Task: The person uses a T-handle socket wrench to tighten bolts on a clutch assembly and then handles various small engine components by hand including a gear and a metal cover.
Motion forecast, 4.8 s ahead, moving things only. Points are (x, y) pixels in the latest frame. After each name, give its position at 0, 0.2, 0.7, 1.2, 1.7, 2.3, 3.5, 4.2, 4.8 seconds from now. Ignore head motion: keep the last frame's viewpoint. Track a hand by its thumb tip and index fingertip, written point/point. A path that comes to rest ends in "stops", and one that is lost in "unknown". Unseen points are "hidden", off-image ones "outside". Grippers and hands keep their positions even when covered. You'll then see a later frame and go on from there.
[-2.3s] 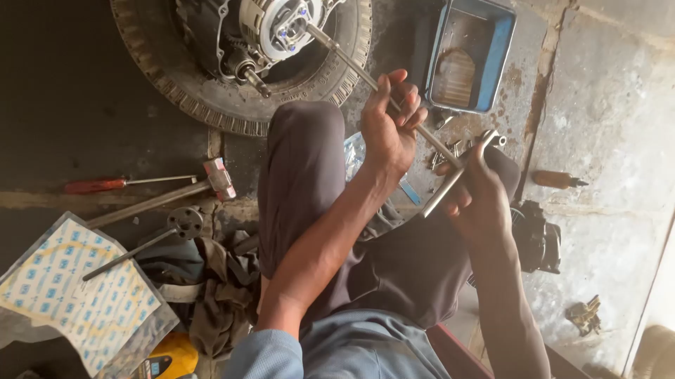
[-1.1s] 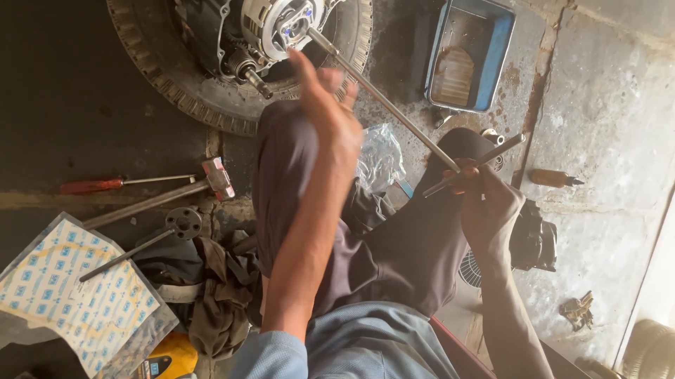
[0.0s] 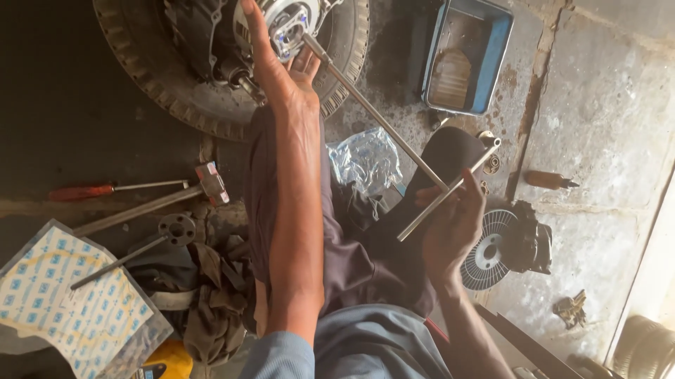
T-handle socket wrench: (390, 130) (390, 123) (390, 111) (389, 112) (380, 121) (384, 129) (387, 116) (379, 129) (390, 122)
left hand: (252, 27)/(255, 21) (253, 19)/(250, 14) (243, 17)/(252, 12) (249, 13)/(267, 13) (244, 15)/(255, 11) (238, 12)/(252, 11) (246, 12)/(270, 18) (249, 18)/(274, 29) (249, 16)/(275, 22)
right hand: (443, 191)/(470, 165) (438, 193)/(465, 166) (468, 168)/(457, 170) (460, 185)/(454, 176) (450, 189)/(439, 141) (513, 165)/(485, 138) (440, 156)/(418, 138) (412, 166)/(405, 141) (427, 154)/(417, 138)

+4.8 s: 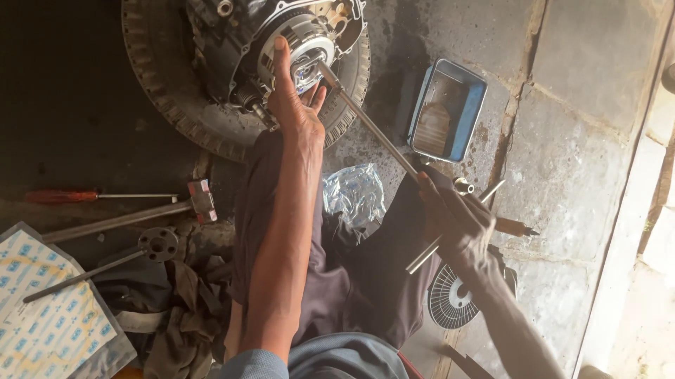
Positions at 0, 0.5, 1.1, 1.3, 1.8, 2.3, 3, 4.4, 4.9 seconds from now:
T-handle socket wrench: (399, 158) (397, 151) (388, 152) (391, 148) (399, 146) (392, 157) (385, 142) (389, 168) (384, 168)
left hand: (282, 53)/(297, 59) (280, 47)/(296, 56) (260, 57)/(267, 50) (263, 58)/(269, 53) (267, 61)/(276, 50) (266, 59)/(265, 55) (256, 52)/(266, 51) (269, 61)/(288, 53) (271, 61)/(287, 55)
right hand: (430, 189)/(423, 174) (426, 189)/(423, 168) (449, 187)/(412, 181) (489, 190)/(458, 152) (477, 186)/(459, 169) (396, 263)/(430, 234) (416, 191)/(418, 163) (418, 195)/(412, 185) (408, 198)/(404, 189)

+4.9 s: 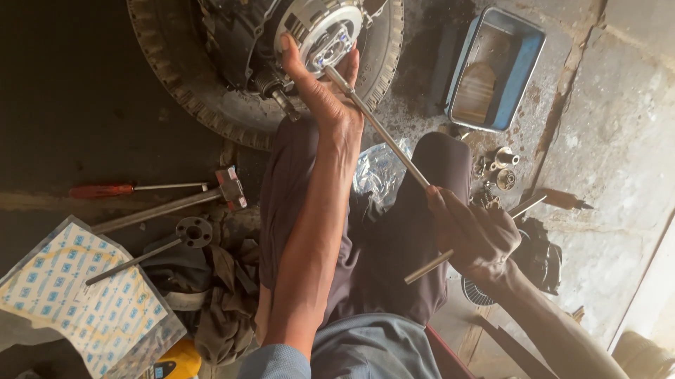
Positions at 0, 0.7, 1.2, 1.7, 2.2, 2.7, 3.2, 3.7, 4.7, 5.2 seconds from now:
T-handle socket wrench: (411, 166) (409, 169) (432, 170) (429, 154) (433, 145) (423, 145) (420, 153) (426, 169) (428, 162) (431, 166)
left hand: (287, 52)/(305, 38) (297, 46)/(314, 32) (289, 61)/(280, 39) (291, 60)/(277, 42) (288, 49)/(289, 33) (297, 32)/(288, 25) (285, 52)/(278, 37) (324, 72)/(341, 78) (348, 85)/(343, 66) (308, 83)/(366, 7)
right hand: (437, 198)/(433, 191) (439, 204)/(433, 191) (457, 206)/(454, 190) (459, 185)/(452, 181) (460, 176)/(461, 172) (452, 179)/(446, 179) (438, 189)/(440, 173) (433, 205)/(442, 182) (446, 190)/(451, 175) (447, 192)/(453, 177)

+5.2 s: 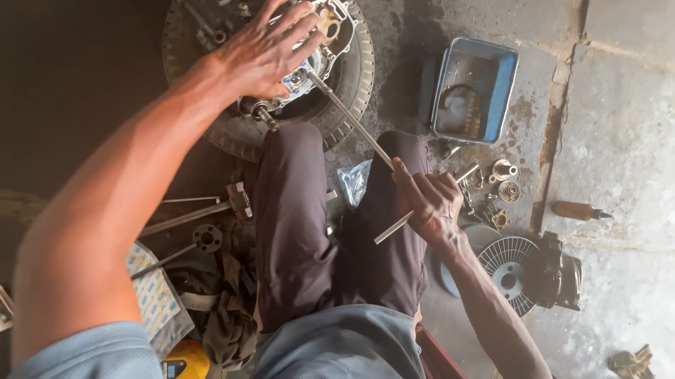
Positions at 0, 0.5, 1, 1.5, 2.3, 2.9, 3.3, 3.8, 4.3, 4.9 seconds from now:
T-handle socket wrench: (379, 149) (381, 149) (386, 143) (385, 137) (383, 151) (362, 157) stops
left hand: (284, 96)/(319, 30) (288, 96)/(306, 51) (295, 94)/(300, 55) (299, 78)/(298, 49) (284, 97)/(292, 55) (286, 93)/(299, 51) (291, 88)/(307, 50) (307, 71)/(301, 53) (296, 80)/(299, 50) (293, 91)/(305, 51)
right hand: (400, 174)/(396, 156) (403, 172)/(398, 154) (411, 162)/(405, 148) (412, 158)/(405, 144) (407, 182)/(405, 162) (385, 183)/(385, 166) (385, 179)/(383, 168) (387, 172)/(387, 159) (384, 173)/(385, 158) (387, 179)/(389, 165)

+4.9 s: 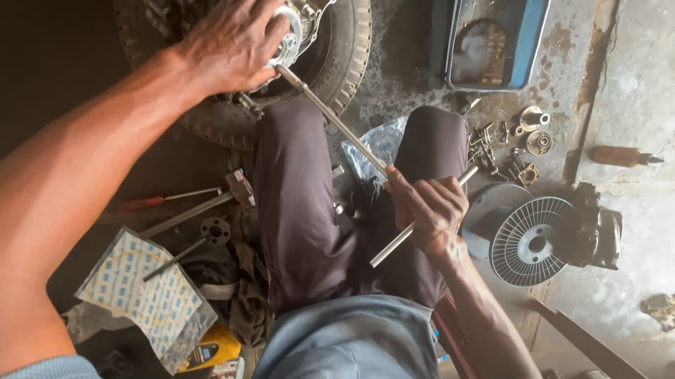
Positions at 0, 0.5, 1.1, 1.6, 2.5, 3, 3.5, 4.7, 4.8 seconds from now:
T-handle socket wrench: (364, 151) (361, 144) (370, 145) (364, 141) (362, 147) (357, 153) (356, 173) (371, 140) (369, 136)
left hand: (274, 71)/(279, 19) (275, 68)/(279, 15) (284, 41)/(277, 23) (282, 54)/(271, 21) (284, 33)/(273, 13) (273, 77)/(276, 32) (271, 84)/(274, 28) (277, 55)/(273, 27) (281, 58)/(274, 20)
right hand: (391, 178)/(391, 165) (389, 175)/(390, 160) (394, 172)/(401, 162) (396, 174)/(401, 165) (385, 178)/(393, 170) (383, 184)/(390, 177) (384, 213)/(386, 201) (397, 172)/(409, 164) (396, 170)/(407, 163)

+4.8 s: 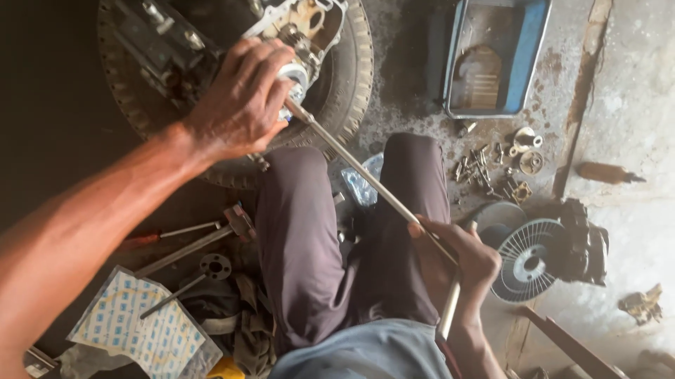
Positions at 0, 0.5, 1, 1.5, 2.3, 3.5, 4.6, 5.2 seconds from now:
T-handle socket wrench: (384, 193) (383, 203) (386, 205) (390, 196) (397, 172) (380, 190) (386, 217) (382, 226)
left hand: (287, 110)/(280, 78) (282, 128)/(281, 83) (278, 129)/(283, 83) (284, 130)/(285, 93) (291, 117)/(295, 78) (286, 119)/(289, 77) (278, 132)/(300, 88) (288, 131)/(302, 71)
right hand: (413, 227)/(423, 219) (414, 239)/(420, 224) (411, 236)/(416, 226) (417, 223)/(425, 216) (435, 202)/(438, 203) (403, 217)/(414, 209) (408, 240)/(419, 239) (405, 248)/(410, 246)

